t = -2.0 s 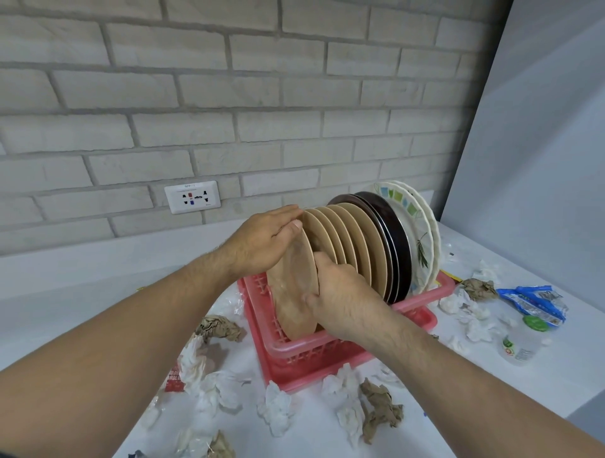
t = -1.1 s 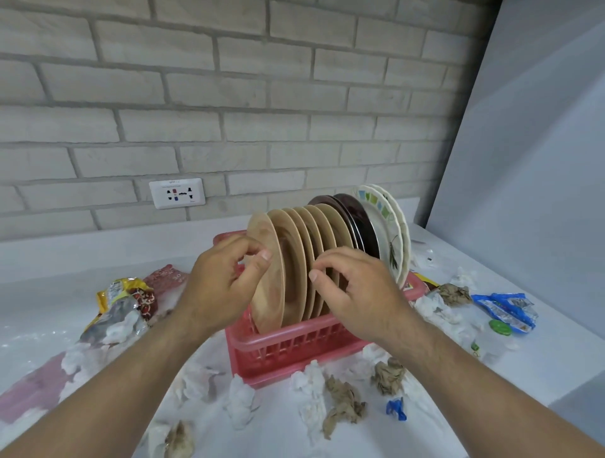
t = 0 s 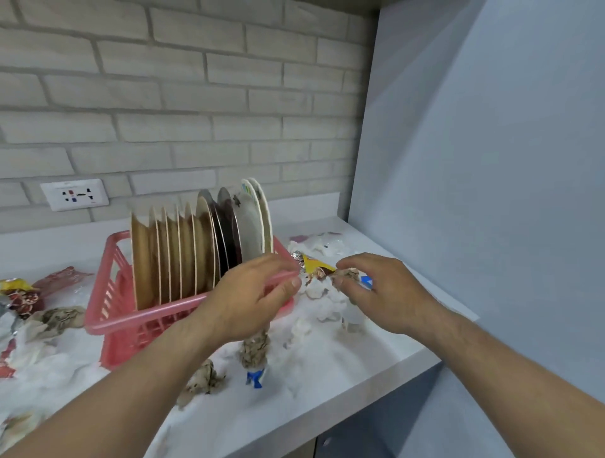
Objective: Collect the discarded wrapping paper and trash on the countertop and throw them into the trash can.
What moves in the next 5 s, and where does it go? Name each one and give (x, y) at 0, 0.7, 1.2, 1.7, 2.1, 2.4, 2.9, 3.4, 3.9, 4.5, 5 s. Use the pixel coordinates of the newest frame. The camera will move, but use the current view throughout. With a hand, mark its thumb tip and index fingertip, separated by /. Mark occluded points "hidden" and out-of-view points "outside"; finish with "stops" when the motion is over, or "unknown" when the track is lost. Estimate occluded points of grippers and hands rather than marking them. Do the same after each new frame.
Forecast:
clear plastic wrapper with pink edge: (317, 241) (317, 241) (317, 241) (317, 241) (316, 237) (325, 232) (334, 210) (309, 221) (281, 221) hidden hidden
crumpled white tissue: hidden (338, 242) (338, 242) (338, 242) (338, 242) (338, 242) (338, 242) (338, 242) (331, 243) (358, 221) (373, 225)
crumpled white tissue: hidden hidden hidden (331, 221) (331, 221) (331, 221) (331, 221) (331, 221) (331, 221) (321, 240) (327, 222)
left hand: (300, 278)/(301, 265) (327, 237)/(324, 233) (345, 235)/(338, 227) (343, 253)/(341, 243) (323, 239)/(333, 231) (323, 204)/(338, 191) (347, 195)/(340, 201) (331, 209)/(322, 206) (297, 209)/(308, 209) (313, 237)/(288, 240) (297, 235)/(299, 236)
right hand: (338, 276)/(334, 266) (365, 243)/(359, 237) (375, 232)/(370, 226) (364, 248)/(360, 241) (364, 233)/(358, 233) (356, 218)/(359, 198) (351, 213)/(345, 199) (336, 236)/(337, 234) (341, 242)/(335, 242) (350, 223)/(357, 229) (364, 224)/(360, 227)

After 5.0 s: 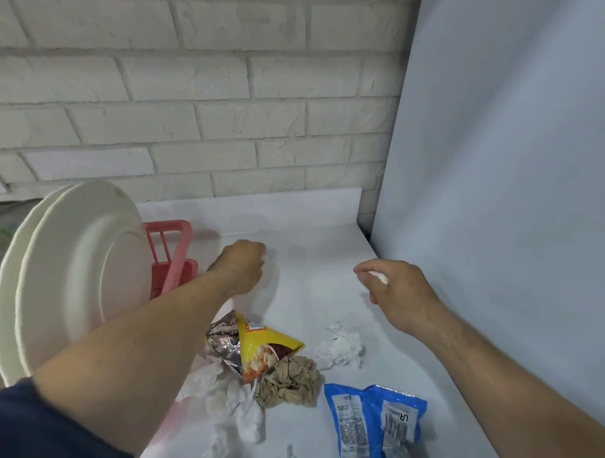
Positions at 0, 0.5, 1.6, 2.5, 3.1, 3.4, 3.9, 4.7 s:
crumpled white tissue: (262, 274) (267, 242) outside hidden outside outside outside hidden
crumpled white tissue: (339, 347) (338, 340) outside outside outside outside outside outside
left hand: (251, 265)/(257, 265) (260, 259)/(277, 233) outside outside outside outside outside outside
right hand: (360, 272)/(353, 275) (329, 348)/(332, 336) outside outside outside outside outside outside

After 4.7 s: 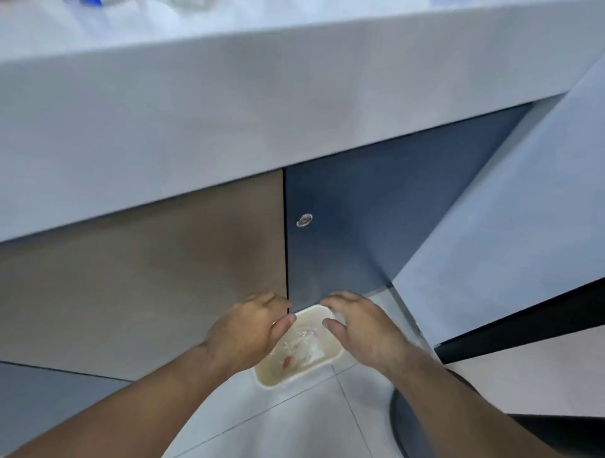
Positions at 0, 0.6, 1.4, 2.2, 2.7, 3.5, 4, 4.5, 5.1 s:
right hand: (324, 315)/(317, 296) outside outside outside outside outside outside outside outside

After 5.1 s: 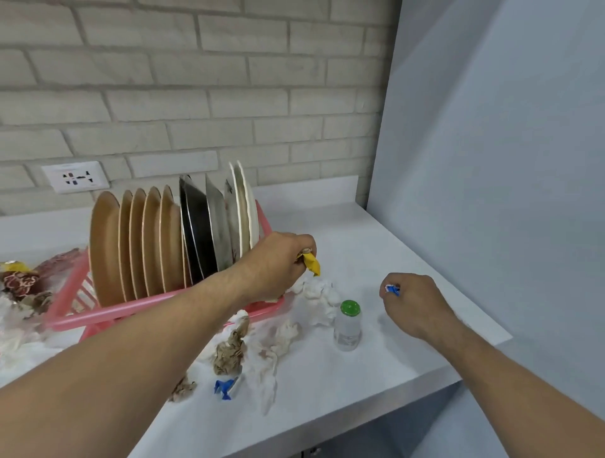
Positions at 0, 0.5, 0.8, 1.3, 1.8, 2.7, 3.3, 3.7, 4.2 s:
blue snack wrapper: (392, 289) (389, 350) (403, 455) outside outside outside outside stops
yellow foil snack wrapper: (310, 262) (306, 315) (320, 418) outside outside outside hidden hidden hidden
left hand: (299, 260)/(309, 261) (314, 316)/(317, 308) (337, 432)/(329, 417) outside outside outside outside outside (325, 380)/(317, 357)
right hand: (395, 293)/(383, 301) (361, 365)/(374, 344) outside/(384, 449) outside outside outside outside outside (385, 371)/(380, 347)

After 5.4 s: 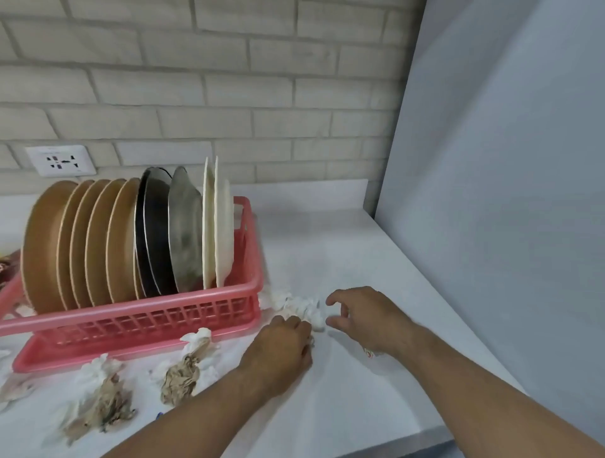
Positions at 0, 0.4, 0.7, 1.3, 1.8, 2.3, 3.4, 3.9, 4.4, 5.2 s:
small clear bottle with green cap: (369, 349) (369, 349) (369, 349) (370, 315) (334, 358) outside outside outside outside outside
crumpled white tissue: (311, 340) (309, 308) hidden hidden hidden hidden outside hidden hidden hidden
crumpled white tissue: (304, 310) (328, 321) (366, 314) (366, 308) (321, 347) outside outside outside outside hidden
left hand: (308, 339)/(303, 335) (304, 302)/(295, 301) (320, 310)/(305, 308) (304, 319)/(312, 313) (260, 389)/(229, 395) outside outside outside outside outside
right hand: (327, 316)/(325, 304) (328, 320)/(332, 320) (363, 315)/(367, 313) (350, 306)/(362, 308) (296, 376)/(316, 353) outside outside outside outside outside

